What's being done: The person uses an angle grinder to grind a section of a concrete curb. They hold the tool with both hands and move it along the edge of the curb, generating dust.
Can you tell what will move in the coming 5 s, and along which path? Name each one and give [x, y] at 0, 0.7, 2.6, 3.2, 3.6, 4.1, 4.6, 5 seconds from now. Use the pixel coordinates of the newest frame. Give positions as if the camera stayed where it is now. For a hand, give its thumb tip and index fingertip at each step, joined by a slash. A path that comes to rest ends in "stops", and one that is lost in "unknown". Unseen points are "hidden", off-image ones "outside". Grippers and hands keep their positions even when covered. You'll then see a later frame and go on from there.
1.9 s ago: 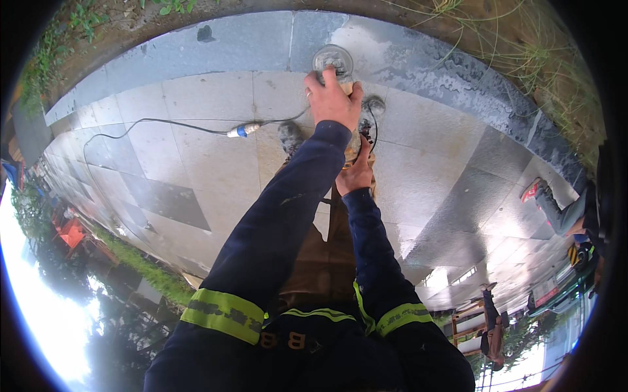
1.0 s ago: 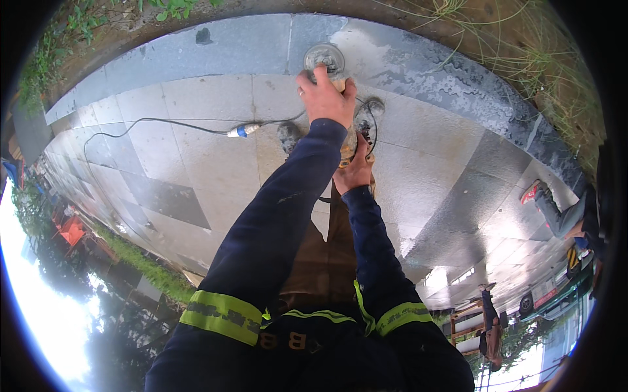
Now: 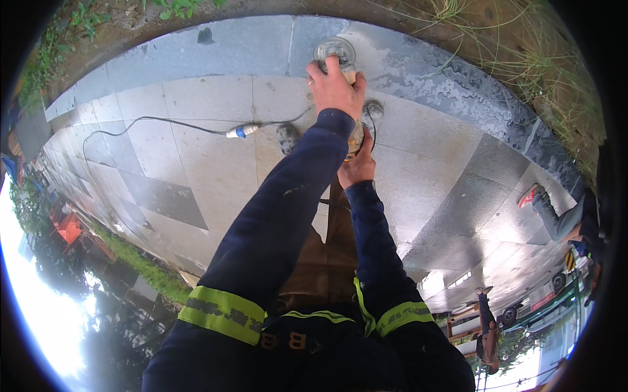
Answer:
corded angle grinder: [347, 84] [353, 86] [349, 73] [344, 62] [355, 65] [342, 63] [334, 84] [331, 85]
left hand: [357, 78]/[333, 60] [361, 78]/[336, 60] [360, 66]/[337, 50] [356, 56]/[328, 39] [366, 58]/[342, 41] [353, 56]/[328, 40] [344, 77]/[319, 61] [340, 77]/[313, 63]
right hand: [340, 157]/[364, 128] [345, 156]/[369, 127] [341, 148]/[368, 119] [340, 140]/[364, 109] [341, 138]/[372, 112] [337, 139]/[363, 109] [338, 159]/[357, 127] [336, 160]/[356, 127]

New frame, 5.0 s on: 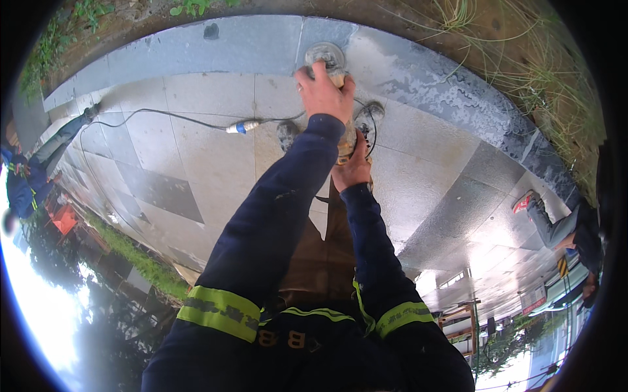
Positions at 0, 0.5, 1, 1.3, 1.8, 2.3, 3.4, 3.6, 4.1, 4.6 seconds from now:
corded angle grinder: [337, 88] [342, 110] [340, 115] [345, 111] [343, 120] [352, 129] [361, 131] [356, 130] [366, 135] [371, 133]
left hand: [346, 81]/[320, 66] [351, 104]/[326, 86] [350, 110]/[327, 91] [357, 109]/[336, 88] [355, 113]/[334, 92] [361, 124]/[343, 102] [369, 131]/[356, 106] [368, 129]/[355, 104] [373, 133]/[361, 109] [379, 135]/[370, 109]
right hand: [337, 162]/[359, 131] [337, 177]/[361, 150] [332, 182]/[356, 155] [333, 180]/[357, 155] [325, 178]/[355, 158] [330, 185]/[358, 165] [329, 182]/[361, 167] [328, 181]/[360, 167] [331, 182]/[366, 170] [332, 180]/[366, 170]

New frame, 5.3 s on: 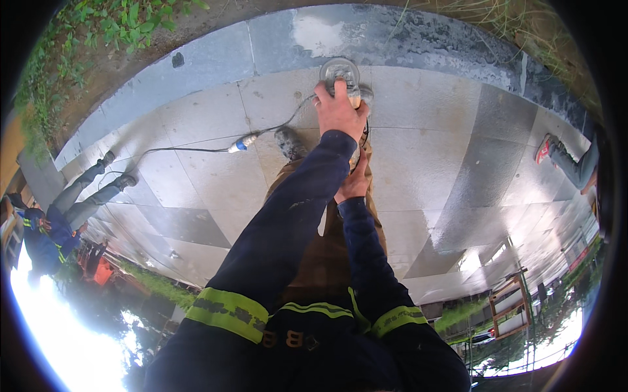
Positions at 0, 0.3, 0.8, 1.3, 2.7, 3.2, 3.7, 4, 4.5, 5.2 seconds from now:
corded angle grinder: [351, 107] [340, 111] [350, 110] [347, 108] [347, 101] [346, 104] [343, 100] [336, 100] [335, 105] [332, 101]
left hand: [357, 105]/[336, 81] [349, 106]/[327, 84] [362, 108]/[341, 83] [360, 105]/[341, 83] [358, 98]/[335, 76] [354, 100]/[333, 79] [353, 99]/[331, 78] [346, 96]/[321, 77] [339, 99]/[316, 79] [336, 97]/[313, 77]

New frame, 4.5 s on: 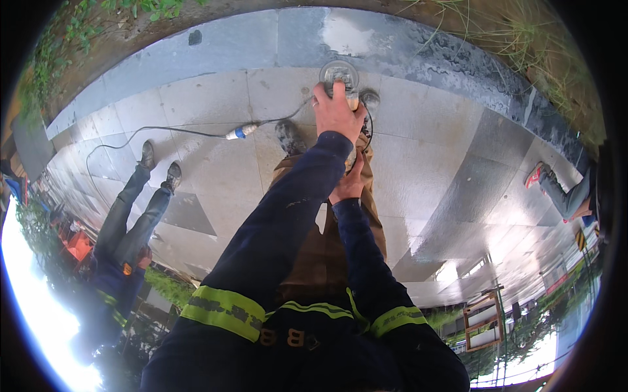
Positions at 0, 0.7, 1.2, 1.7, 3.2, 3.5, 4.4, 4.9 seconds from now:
corded angle grinder: [349, 109] [348, 104] [338, 102] [336, 98] [337, 91] [338, 94] [337, 83] [345, 86]
left hand: [355, 104]/[336, 80] [353, 101]/[333, 78] [348, 98]/[327, 77] [345, 95]/[324, 73] [347, 86]/[325, 65] [346, 87]/[325, 66] [348, 81]/[327, 57] [351, 82]/[333, 58]
right hand: [327, 164]/[359, 147] [329, 164]/[359, 143] [321, 161]/[353, 142] [319, 159]/[353, 139] [326, 154]/[355, 131] [329, 157]/[355, 130] [317, 145]/[352, 126] [324, 147]/[355, 125]

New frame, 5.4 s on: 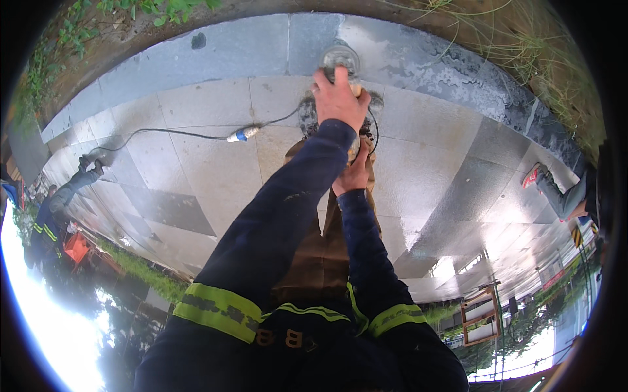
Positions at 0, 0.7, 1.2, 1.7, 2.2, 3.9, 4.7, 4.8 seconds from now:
corded angle grinder: [351, 96] [354, 95] [351, 85] [357, 81] [357, 88] [367, 68] [365, 61] [377, 62]
left hand: [360, 91]/[342, 69] [361, 88]/[341, 65] [361, 84]/[341, 60] [366, 78]/[346, 54] [365, 81]/[345, 58] [375, 65]/[354, 41] [375, 58]/[355, 35] [384, 59]/[365, 34]
right hand: [329, 151]/[365, 133] [341, 158]/[367, 132] [338, 155]/[364, 130] [335, 147]/[368, 126] [343, 154]/[369, 126] [346, 134]/[379, 113] [347, 131]/[379, 108] [348, 127]/[386, 109]

